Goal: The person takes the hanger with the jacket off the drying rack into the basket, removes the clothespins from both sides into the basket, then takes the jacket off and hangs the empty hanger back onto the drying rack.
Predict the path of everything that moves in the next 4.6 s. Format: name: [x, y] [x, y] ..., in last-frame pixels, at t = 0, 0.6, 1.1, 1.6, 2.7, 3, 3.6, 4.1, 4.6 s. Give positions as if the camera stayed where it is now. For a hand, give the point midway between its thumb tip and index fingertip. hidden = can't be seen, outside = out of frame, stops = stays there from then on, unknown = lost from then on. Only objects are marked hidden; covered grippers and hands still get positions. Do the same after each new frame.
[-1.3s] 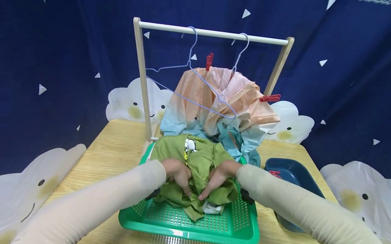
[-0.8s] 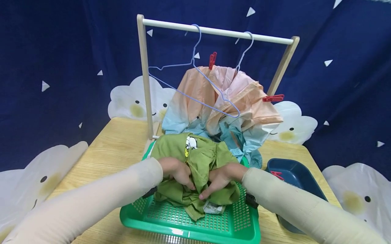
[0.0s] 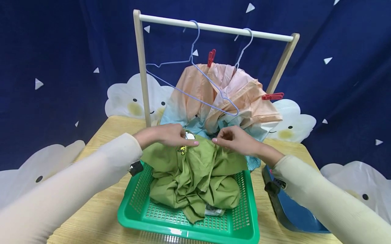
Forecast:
green T-shirt with cartoon print: [194, 176] [195, 175] [196, 173] [196, 163] [197, 175] [194, 175] [193, 180] [194, 183] [196, 184]
left hand: [190, 147] [194, 137] [195, 138] [194, 127] [195, 157] [192, 167] [190, 179] [191, 181] [191, 183]
right hand: [217, 145] [216, 145] [214, 146] [216, 137] [213, 156] [210, 169] [203, 181] stops

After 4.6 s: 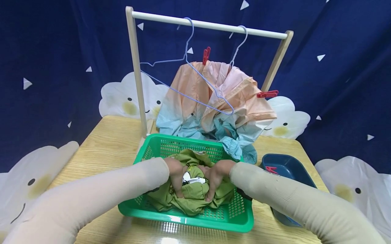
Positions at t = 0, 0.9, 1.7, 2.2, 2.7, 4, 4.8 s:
left hand: [188, 182] [187, 184] [187, 184] [187, 183] [187, 182] [183, 153] [171, 136]
right hand: [201, 182] [201, 185] [200, 186] [200, 184] [201, 181] [212, 156] [228, 149]

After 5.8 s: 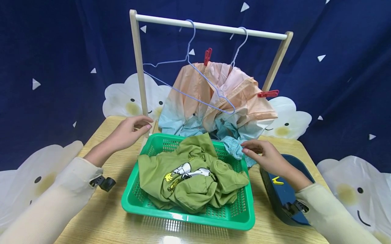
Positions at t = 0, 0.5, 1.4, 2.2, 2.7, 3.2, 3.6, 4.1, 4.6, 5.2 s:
left hand: [154, 124] [149, 123] [147, 120] [140, 100] [143, 89] [147, 94] [147, 97] stops
right hand: [244, 147] [248, 152] [258, 152] [258, 148] [265, 136] [278, 113] [263, 113] [253, 114] [253, 115] [258, 112]

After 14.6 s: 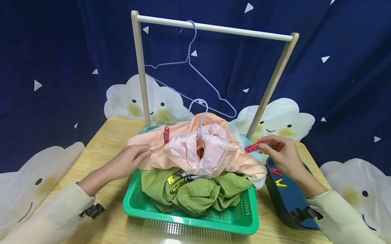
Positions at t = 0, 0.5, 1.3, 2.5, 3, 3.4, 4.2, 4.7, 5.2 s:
red clothespin: [254, 147] [261, 146] [273, 157] [291, 174] [292, 187] [292, 191] stops
right hand: [261, 144] [268, 145] [278, 158] [297, 173] [295, 186] [295, 191] [297, 193] [295, 183] [298, 168]

